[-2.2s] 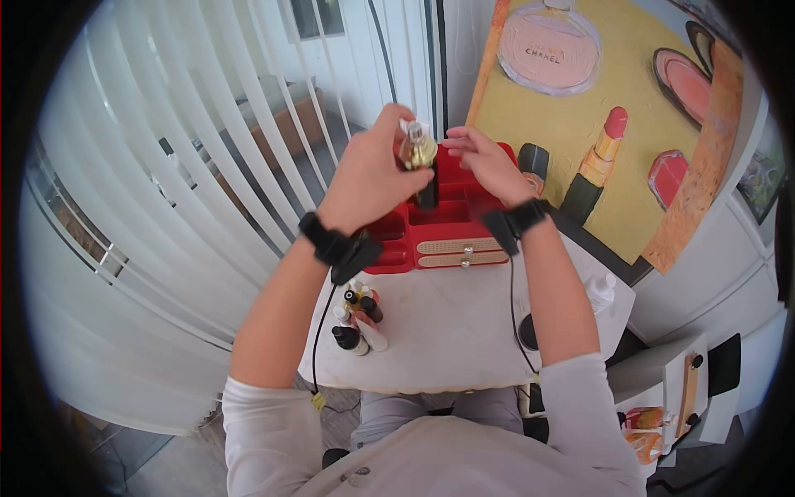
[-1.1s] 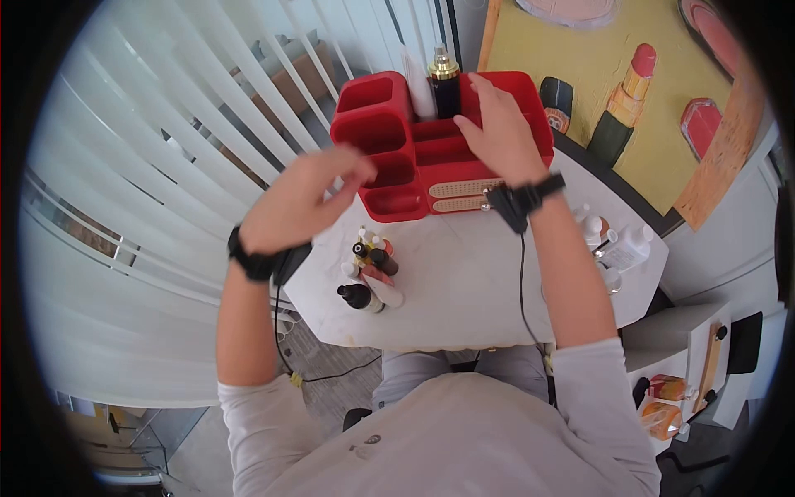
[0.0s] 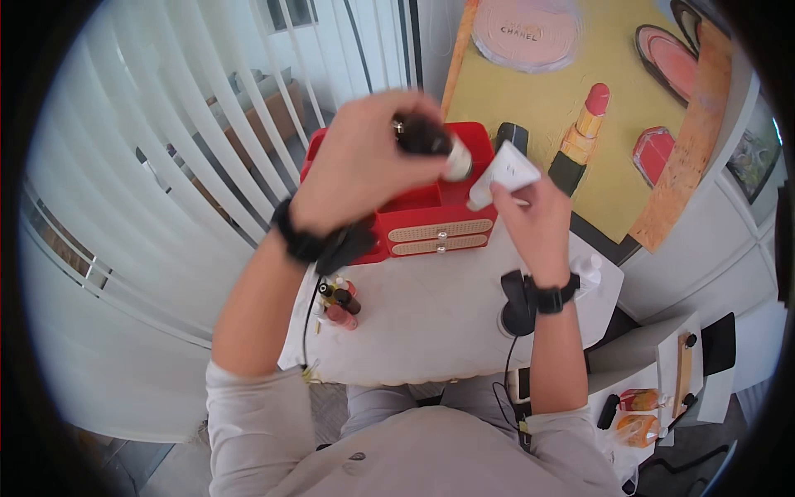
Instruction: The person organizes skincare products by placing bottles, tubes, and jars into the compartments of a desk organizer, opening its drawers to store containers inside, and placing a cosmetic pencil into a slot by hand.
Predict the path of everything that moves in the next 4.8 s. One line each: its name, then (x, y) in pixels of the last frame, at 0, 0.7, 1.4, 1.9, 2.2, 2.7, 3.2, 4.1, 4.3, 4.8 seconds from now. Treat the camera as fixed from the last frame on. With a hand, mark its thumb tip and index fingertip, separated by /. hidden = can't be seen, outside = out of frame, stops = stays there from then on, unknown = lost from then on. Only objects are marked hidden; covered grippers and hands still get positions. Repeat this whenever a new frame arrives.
black-topped spray bottle: (432, 143) (425, 148) (422, 108) stops
white UV sunscreen tube: (503, 174) (449, 132) (434, 134) stops
small white pump bottle: (316, 309) (316, 309) (316, 309) (322, 325) (354, 321) (386, 164) stops
brown bottle with black cap: (347, 301) (347, 301) (347, 301) (345, 306) (375, 281) (446, 223) (404, 168) stops
coral bottle: (340, 317) (340, 317) (340, 317) (344, 320) (380, 322) (432, 255) (410, 195) (426, 161) stops
amber bottle with black dropper: (327, 293) (327, 293) (327, 293) (327, 293) (327, 293) (327, 293) (327, 293) (327, 293) (326, 292) (331, 313)
small yellow bottle with white dropper: (330, 277) (330, 277) (330, 277) (330, 277) (330, 277) (330, 277) (330, 277) (330, 277) (330, 277) (357, 287)
small orange bottle with white dropper: (344, 286) (344, 286) (344, 286) (344, 286) (344, 286) (344, 286) (344, 286) (344, 286) (344, 286) (371, 298)
left hand: (436, 166)/(434, 127) (418, 140)/(416, 115) (298, 298)/(298, 275) (334, 328)/(326, 312) (365, 330)/(360, 310) (391, 165)/(383, 142) (387, 175)/(386, 148) (314, 284)/(305, 259) (332, 309)/(317, 283) (344, 321)/(332, 309)
right hand: (494, 185)/(504, 170) (451, 136)/(457, 127) (400, 276)/(396, 246) (340, 333)/(338, 293) (378, 330)/(373, 309) (444, 222)/(450, 199) (401, 162)/(406, 150) (421, 179)/(422, 156) (370, 252)/(368, 237) (331, 289)/(327, 269)

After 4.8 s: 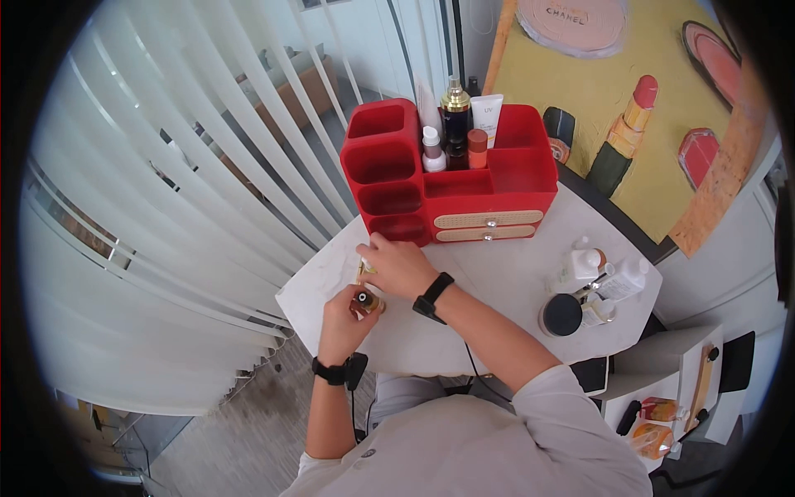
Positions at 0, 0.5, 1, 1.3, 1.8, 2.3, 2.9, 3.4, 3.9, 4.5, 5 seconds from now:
amber bottle with black dropper: (368, 301) (409, 200) (431, 175) stops
small yellow bottle with white dropper: (397, 274) (430, 288) (459, 172) (456, 181) stops
small orange bottle with white dropper: (412, 288) (441, 303) (481, 185) stops
tall white rectangular bottle: (580, 266) (580, 266) (580, 266) (580, 266) (580, 266) (580, 266) (549, 269) (403, 276) (400, 283) (497, 241) (504, 220)
upper red drawer with woven front: (488, 219) (488, 219) (488, 219) (488, 219) (488, 219) (488, 219) (488, 219) (493, 220) (491, 266) (491, 275) (495, 243)
left hand: (381, 309)/(369, 296) (422, 214)/(408, 187) (438, 190)/(424, 162) (433, 196)/(421, 151) (445, 274)/(442, 273) (528, 304)/(534, 270) (547, 289)/(546, 235) (411, 295)/(392, 252) (394, 293)/(379, 256) (481, 227)/(466, 214) (451, 255)/(444, 250)
right hand: (368, 274)/(365, 253) (429, 290)/(439, 281) (468, 173)/(465, 161) (466, 185)/(454, 175) (563, 225)/(568, 223) (570, 314)/(576, 303) (554, 334)/(568, 308) (496, 251)/(509, 237) (487, 274)/(499, 269) (487, 286)/(500, 287) (489, 256)/(501, 251)

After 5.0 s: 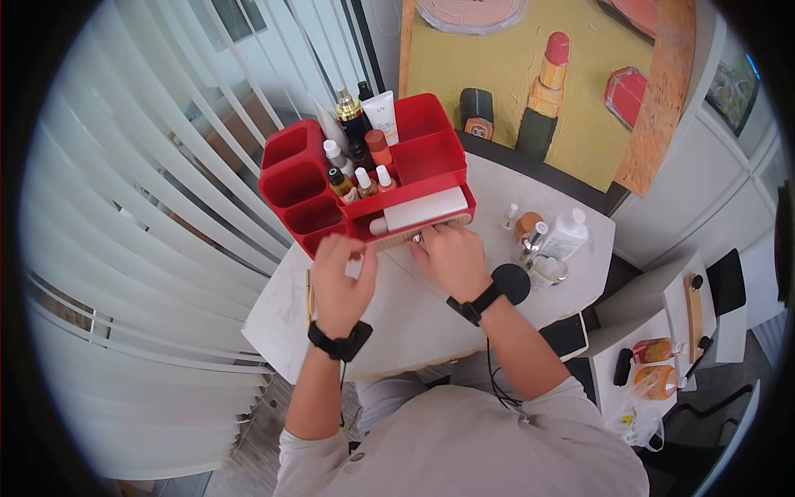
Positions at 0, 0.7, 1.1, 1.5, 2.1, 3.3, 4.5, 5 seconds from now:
round jar with black lid: (511, 283) (500, 279) (412, 261) (383, 267) hidden hidden hidden hidden
upper red drawer with woven front: (419, 234) (410, 210) stops
lower red drawer with woven front: hidden (414, 230) (423, 287) (427, 266) (413, 225) stops
slim bottle with silver pump: (535, 239) (535, 239) (535, 239) (535, 239) (535, 239) (396, 101) stops
clear flat bottle with white label: (548, 271) (548, 271) (548, 271) (548, 271) (548, 271) hidden (438, 268) (418, 138)
left hand: (373, 255)/(364, 252) (412, 259)/(420, 230) (432, 315)/(439, 295) (425, 309)/(431, 291) (421, 250)/(419, 225) (415, 289)/(418, 273) (447, 279)/(441, 252) (422, 149)/(410, 125)
right hand: (417, 248)/(427, 239) (503, 302)/(496, 272) (417, 277)/(430, 231) (386, 288)/(392, 251) (570, 233)/(576, 196) (393, 91)/(386, 86) (541, 262)/(547, 248) (523, 256)/(525, 235)

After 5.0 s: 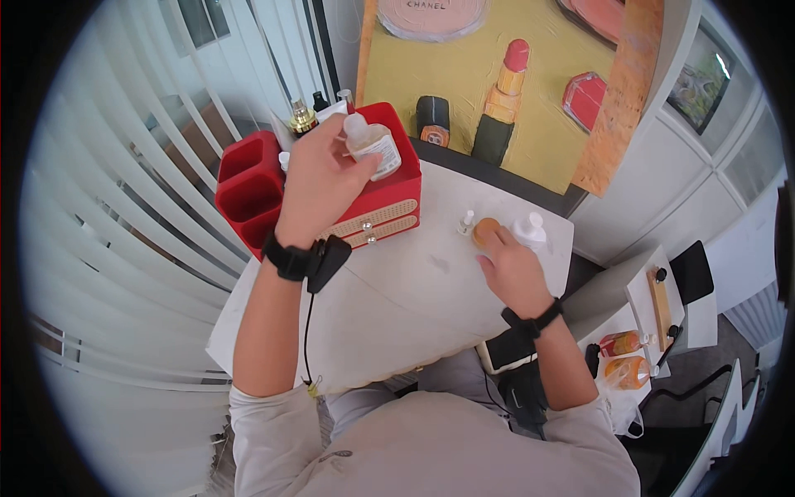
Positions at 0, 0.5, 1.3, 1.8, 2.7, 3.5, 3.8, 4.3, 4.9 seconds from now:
upper red drawer with woven front: (370, 219) (370, 219) (370, 219) (370, 219) (370, 219) (381, 265) (377, 252) (363, 223) (365, 223)
clear flat bottle with white label: (373, 148) (379, 109) (376, 119) stops
left hand: (376, 159)/(364, 135) (373, 105)/(370, 90) (321, 188)/(310, 183) (359, 287)/(354, 272) (376, 287)/(366, 253) (381, 306)/(382, 287) (377, 301)/(377, 281) (354, 275)/(353, 266) (350, 276)/(351, 275)
right hand: (481, 261)/(482, 240) (456, 238)/(461, 223) (427, 302)/(427, 289) (370, 246)/(378, 244) (367, 245)/(387, 237) (378, 275)/(390, 273) (375, 261)/(389, 263) (366, 231)/(381, 227) (402, 271)/(401, 268)

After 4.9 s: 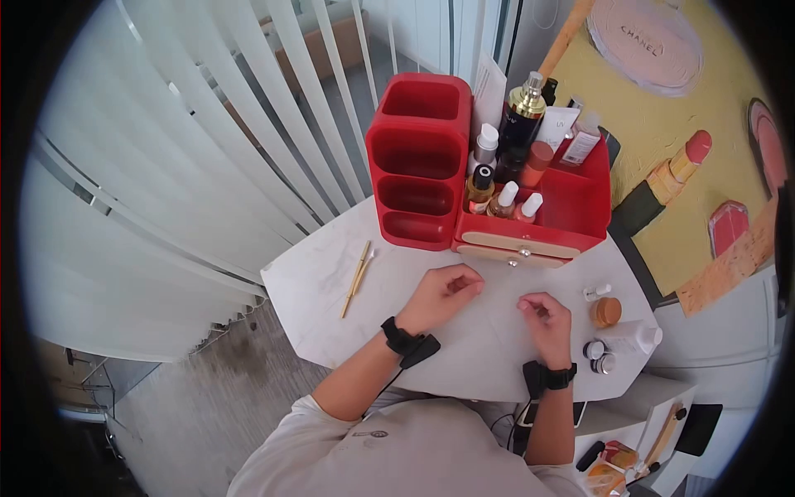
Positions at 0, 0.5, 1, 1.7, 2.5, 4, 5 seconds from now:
wide white lotion bottle: (631, 338) (631, 338) (631, 338) (631, 338) (631, 338) (626, 341) (577, 329)
small jar with pale lid: (594, 349) (594, 349) (594, 349) (594, 349) (594, 349) (594, 349) (558, 360)
left hand: (473, 288)/(473, 285) (475, 286)/(477, 284) (473, 277)/(476, 247) (463, 277)/(465, 257) (458, 278)/(463, 261) (461, 266)/(464, 266) (473, 286)/(474, 276)
right hand: (520, 305)/(520, 301) (530, 304)/(530, 300) (528, 306)/(527, 303) (531, 307)/(530, 304) (535, 304)/(533, 301) (614, 349)/(632, 335) (568, 341)/(585, 314)

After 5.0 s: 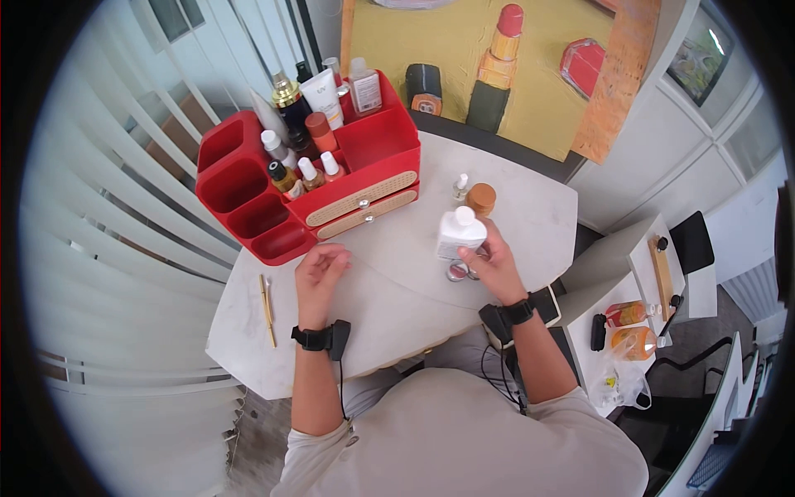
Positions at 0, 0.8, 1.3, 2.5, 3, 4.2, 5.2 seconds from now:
wide white lotion bottle: (460, 235) (352, 250) (352, 248) (350, 250) (349, 251) (351, 250) (357, 253)
pale pink glass bottle: hidden (404, 244) (382, 137) (378, 98) (378, 98) hidden hidden
small jar with shiny silver lid: (525, 250) (525, 250) (525, 250) (525, 250) (421, 269) (359, 99) hidden
small jar with pale lid: (457, 271) (351, 291) stops
amber jar with tan lid: (479, 200) (479, 200) (479, 200) (479, 200) (479, 200) (479, 200) (375, 118)
left hand: (345, 258)/(343, 249) (356, 272)/(339, 248) (355, 273)/(340, 248) (355, 274)/(339, 249) (355, 273)/(340, 250) (354, 274)/(340, 251) (362, 279)/(348, 252)
right hand: (459, 250)/(463, 218) (416, 253)/(405, 226) (414, 141)/(395, 113) (426, 251)/(420, 231) (406, 294)/(392, 274) (363, 112)/(370, 101) (373, 138)/(373, 98)

